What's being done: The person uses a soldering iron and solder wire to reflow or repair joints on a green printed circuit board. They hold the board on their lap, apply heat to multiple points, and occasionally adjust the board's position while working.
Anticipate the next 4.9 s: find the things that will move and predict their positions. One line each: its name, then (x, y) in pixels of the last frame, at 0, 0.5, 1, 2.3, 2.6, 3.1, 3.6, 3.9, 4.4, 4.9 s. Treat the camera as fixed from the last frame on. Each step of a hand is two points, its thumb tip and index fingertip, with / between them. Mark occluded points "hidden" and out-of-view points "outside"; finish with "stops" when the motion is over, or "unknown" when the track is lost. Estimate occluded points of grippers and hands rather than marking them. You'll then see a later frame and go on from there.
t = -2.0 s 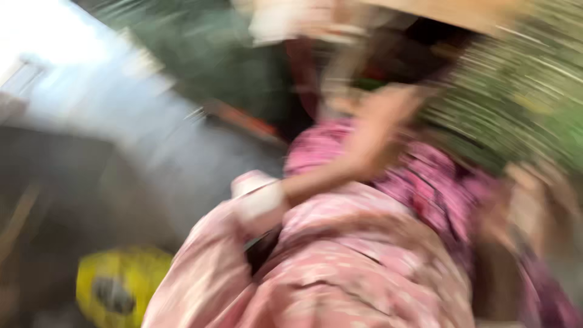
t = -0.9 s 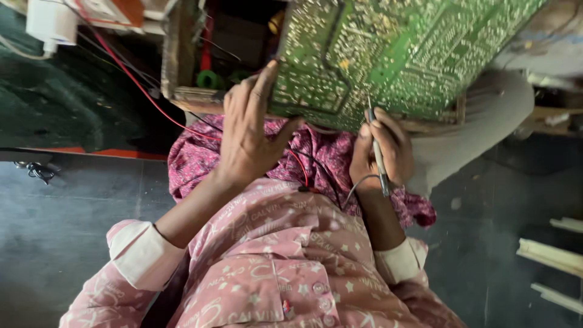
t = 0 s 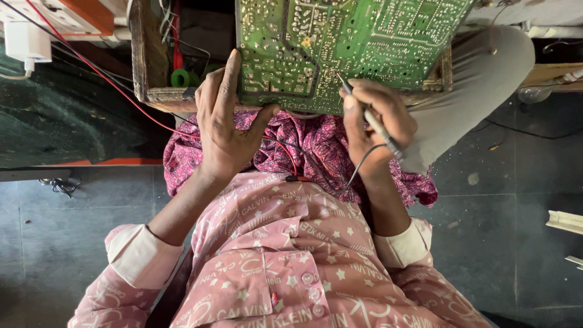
left hand: (276, 108)/(230, 55) (279, 107)/(236, 56) (278, 107)/(234, 55) (275, 106)/(231, 50) (276, 106)/(232, 53) (278, 105)/(235, 53) (278, 104)/(236, 53) (280, 106)/(240, 54) (285, 102)/(248, 47) (284, 101)/(245, 48)

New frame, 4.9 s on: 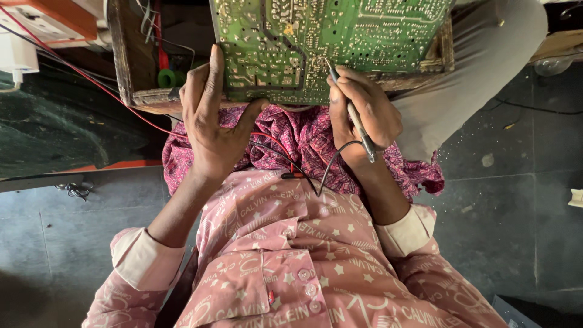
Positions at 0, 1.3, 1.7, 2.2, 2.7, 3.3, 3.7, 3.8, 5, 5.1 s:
grey pen-style soldering iron: (353, 112) (358, 116) (359, 110) (364, 106) (367, 103) (368, 102) (368, 106) (366, 109) (345, 119) (338, 120)
right hand: (336, 84)/(342, 77) (336, 87)/(342, 84) (336, 86)/(342, 79) (343, 82)/(348, 77) (345, 81)/(348, 75) (348, 80)/(351, 73) (347, 80)/(352, 76) (345, 83)/(351, 79) (330, 88)/(336, 87) (327, 89)/(329, 87)

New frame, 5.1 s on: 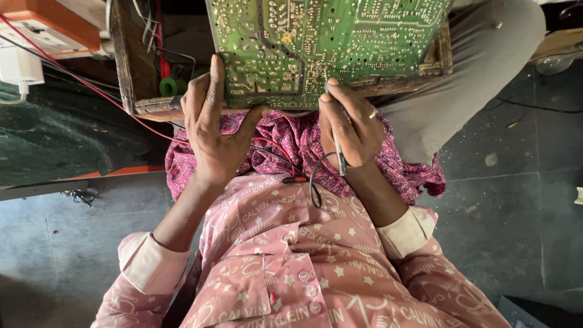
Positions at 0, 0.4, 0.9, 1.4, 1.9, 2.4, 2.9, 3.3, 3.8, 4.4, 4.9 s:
grey pen-style soldering iron: (335, 128) (334, 131) (329, 131) (320, 134) (325, 142) (328, 137) (321, 133) (347, 128) (354, 113) (350, 120) (349, 124)
left hand: (266, 108)/(214, 58) (264, 111)/(211, 59) (262, 111)/(209, 58) (259, 112)/(207, 61) (257, 119)/(206, 73) (255, 117)/(207, 70) (255, 111)/(206, 60) (256, 113)/(205, 64) (256, 109)/(204, 59) stops
right hand: (324, 96)/(325, 95) (322, 101)/(328, 98) (318, 100)/(321, 99) (310, 105)/(310, 99) (314, 112)/(316, 103) (313, 104)/(315, 100) (314, 98)/(312, 90) (323, 98)/(330, 90) (325, 88)/(330, 78) (326, 91)/(334, 83) (324, 93)/(332, 85)

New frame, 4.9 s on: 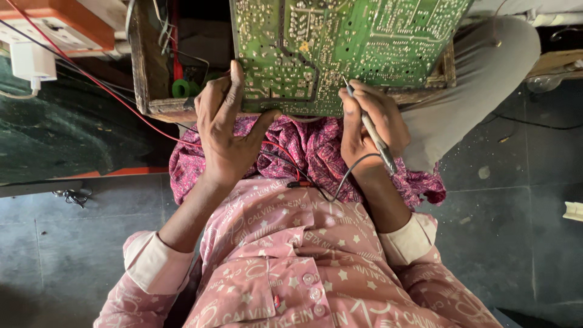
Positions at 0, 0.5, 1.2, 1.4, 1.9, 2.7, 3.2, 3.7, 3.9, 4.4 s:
grey pen-style soldering iron: (371, 128) (363, 128) (353, 134) (349, 135) (349, 133) (351, 143) (352, 139) (354, 142) (354, 141) (348, 142)
right hand: (348, 97)/(356, 90) (342, 97)/(351, 91) (338, 100)/(344, 94) (334, 99)/(341, 93) (338, 97)/(342, 90) (337, 108)/(339, 104) (337, 107)/(341, 101) (339, 110)/(342, 102) (337, 107)/(341, 101) (336, 105)/(339, 97)

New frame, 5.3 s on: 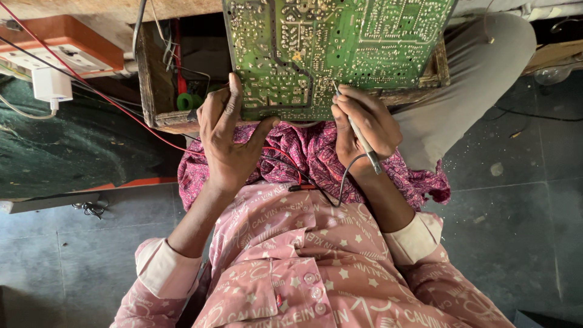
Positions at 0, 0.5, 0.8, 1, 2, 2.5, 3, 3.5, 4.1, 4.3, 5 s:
grey pen-style soldering iron: (358, 130) (372, 121) (356, 135) (354, 137) (344, 137) (348, 136) (348, 135) (349, 135) (332, 128) (353, 133) (356, 134)
right hand: (337, 106)/(341, 97) (345, 101)/(350, 93) (335, 102)/(340, 97) (336, 106)/(341, 101) (328, 101)/(331, 96) (332, 104)/(338, 93) (333, 113)/(339, 99) (333, 112)/(338, 102) (327, 109)/(327, 100) (336, 107)/(341, 94) (334, 109)/(337, 99)

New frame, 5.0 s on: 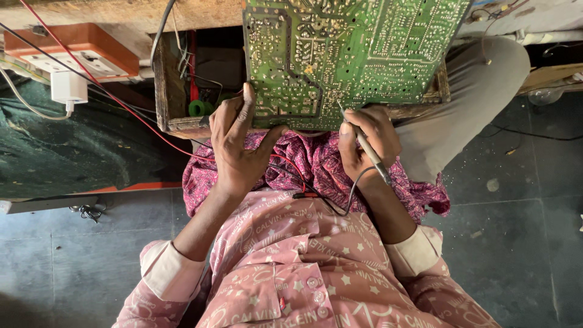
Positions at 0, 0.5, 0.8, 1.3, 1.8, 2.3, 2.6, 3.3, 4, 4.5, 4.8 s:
grey pen-style soldering iron: (365, 144) (360, 140) (367, 145) (362, 139) (363, 141) (379, 143) (381, 142) (382, 143) (380, 144) (378, 139) (376, 134)
left hand: (284, 128)/(249, 83) (284, 127)/(249, 83) (284, 128)/(248, 83) (284, 128)/(249, 83) (284, 128)/(249, 82) (322, 117)/(329, 101) (334, 115)/(341, 99) (333, 102)/(341, 87) (335, 103)/(339, 92) (331, 104)/(339, 85) (317, 96)/(326, 92)
right hand: (344, 119)/(349, 110) (344, 119)/(349, 107) (346, 121)/(350, 110) (344, 117)/(348, 107) (345, 118)/(348, 109) (355, 119)/(361, 108) (360, 120)/(364, 109) (363, 116)/(365, 108) (359, 116)/(363, 108) stops

